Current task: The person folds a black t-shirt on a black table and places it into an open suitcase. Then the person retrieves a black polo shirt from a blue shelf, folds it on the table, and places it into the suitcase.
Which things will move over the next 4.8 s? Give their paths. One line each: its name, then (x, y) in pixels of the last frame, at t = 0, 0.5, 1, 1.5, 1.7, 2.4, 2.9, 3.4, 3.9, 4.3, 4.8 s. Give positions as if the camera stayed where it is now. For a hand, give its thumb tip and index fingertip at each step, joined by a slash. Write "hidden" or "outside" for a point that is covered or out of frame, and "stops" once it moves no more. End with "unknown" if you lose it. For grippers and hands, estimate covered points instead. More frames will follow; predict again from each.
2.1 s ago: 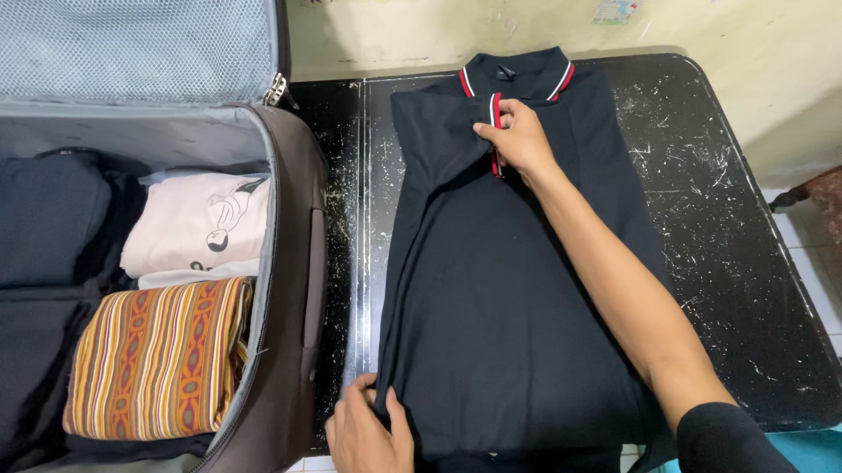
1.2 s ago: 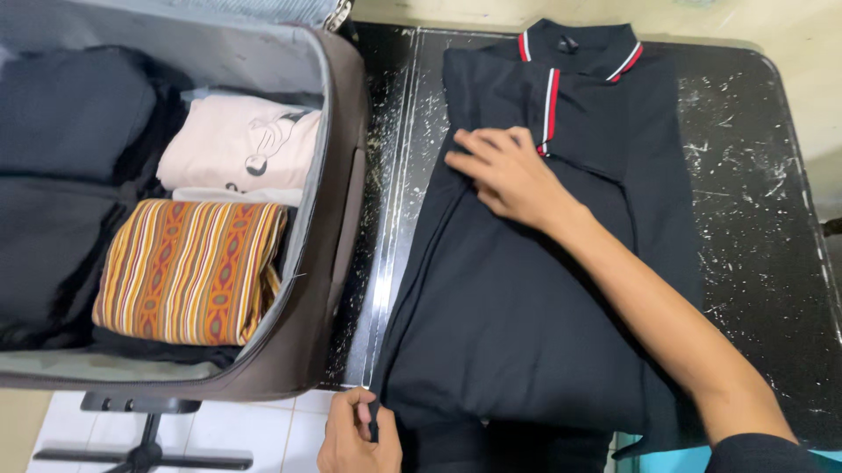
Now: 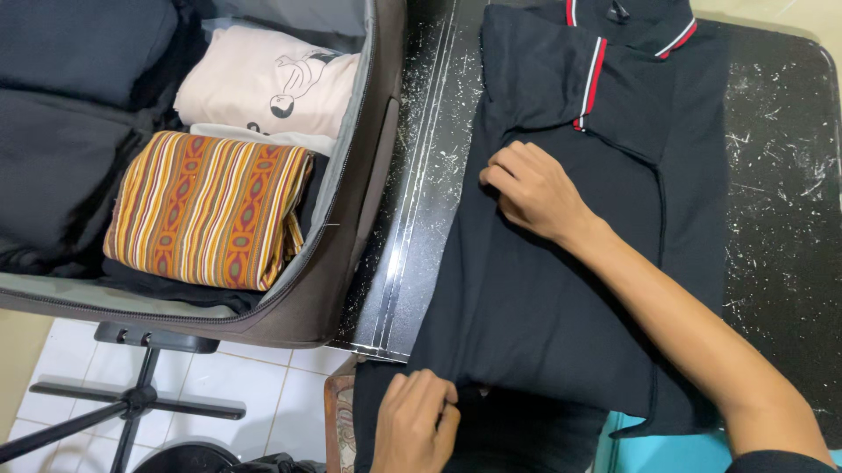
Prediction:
black polo shirt with red and white trim: (579, 208) (575, 215) (585, 211) (580, 214) (580, 213) (584, 214) (575, 227) (584, 215) (572, 217) (593, 211) (579, 220)
left hand: (449, 403)/(449, 403) (430, 381)/(397, 369) (415, 394)/(407, 406) (428, 393)/(420, 397) (423, 396)/(418, 398) (451, 398)/(434, 394) (552, 13)/outside outside/(511, 3) outside (509, 129)/(472, 123) (470, 241)/(458, 233)
right hand: (505, 184)/(487, 179) (492, 147)/(493, 158) (533, 156)/(537, 159) (568, 71)/(593, 77) (595, 20)/(609, 23) (626, 72)/(649, 60) (614, 93)/(617, 83) (602, 91)/(597, 88) (566, 103)/(564, 102) (524, 148)/(516, 132) (455, 154)/(471, 153)

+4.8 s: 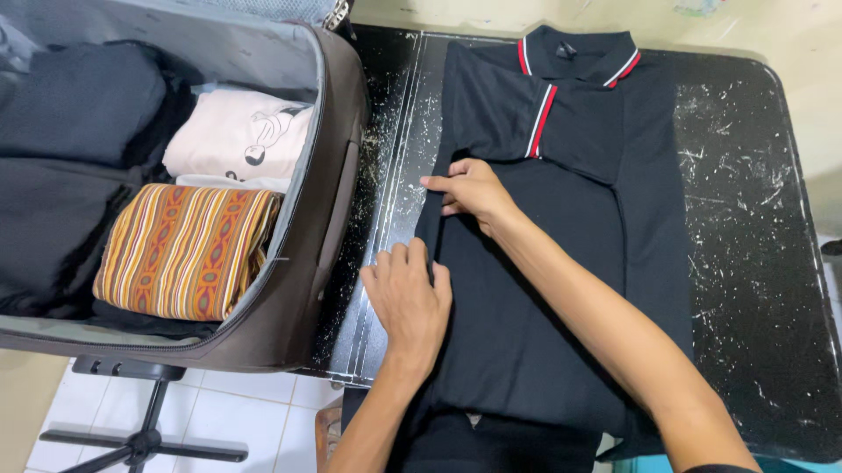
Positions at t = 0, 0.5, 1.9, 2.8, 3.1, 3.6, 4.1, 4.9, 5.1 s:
black polo shirt with red and white trim: (546, 236) (542, 232) (521, 227) (529, 229) (526, 227) (526, 226) (536, 227) (541, 232) (546, 234)
left hand: (438, 264)/(425, 257) (423, 363)/(411, 323) (406, 418)/(385, 410) (401, 416)/(390, 423) (399, 414)/(392, 421) (400, 417)/(390, 420) (397, 414)/(390, 419) (395, 417)/(387, 425) (395, 423)/(387, 432)
right hand: (427, 181)/(444, 179) (429, 202)/(437, 191) (424, 313)/(441, 261) (445, 199)/(462, 188) (445, 185)/(455, 190) (440, 211)/(470, 167) (494, 128)/(520, 109) (574, 92)/(590, 86) (589, 99)/(605, 87)

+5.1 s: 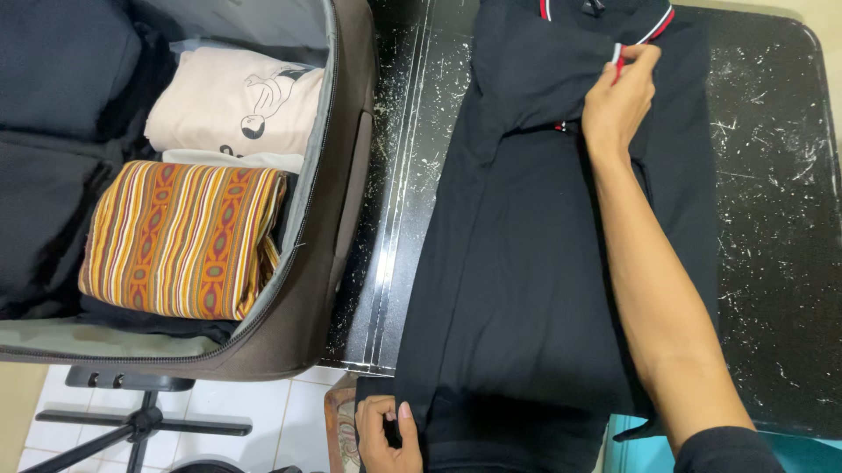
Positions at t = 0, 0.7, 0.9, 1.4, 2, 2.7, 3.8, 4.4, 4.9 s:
black polo shirt with red and white trim: (563, 213) (565, 202) (562, 197) (561, 188) (558, 194) (555, 203) (563, 198) (550, 217) (563, 242)
left hand: (406, 406)/(399, 415) (466, 317)/(449, 294) (467, 322)/(449, 304) (484, 333)/(447, 297) (480, 383)/(436, 325) (442, 391)/(428, 355) (396, 396)/(383, 375) (408, 395)/(407, 398) (420, 402)/(420, 386)
right hand: (609, 66)/(628, 53) (474, 15)/(500, 8) outside outside (446, 56)/(463, 10) (441, 53)/(470, 13) (488, 134)/(499, 94) (444, 251)/(430, 197) (514, 442)/(481, 396)

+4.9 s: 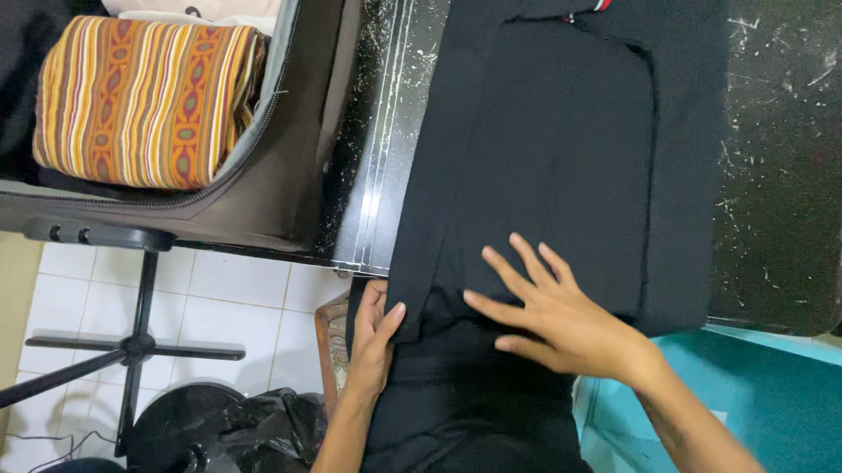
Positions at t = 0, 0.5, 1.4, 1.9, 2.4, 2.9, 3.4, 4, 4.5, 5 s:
left hand: (401, 309)/(402, 295) (429, 298)/(430, 269) (405, 289)/(416, 291) (420, 271)/(430, 292) (390, 269)/(392, 295) (414, 289)/(409, 295) (414, 313)/(395, 301) (570, 43)/(569, 7) outside outside
right hand: (495, 341)/(464, 297) (542, 329)/(541, 346) (653, 343)/(651, 347) (689, 314)/(704, 319) (702, 320)/(701, 313) (682, 319)/(683, 299) (649, 337)/(650, 330) (659, 79)/(693, 24) outside outside

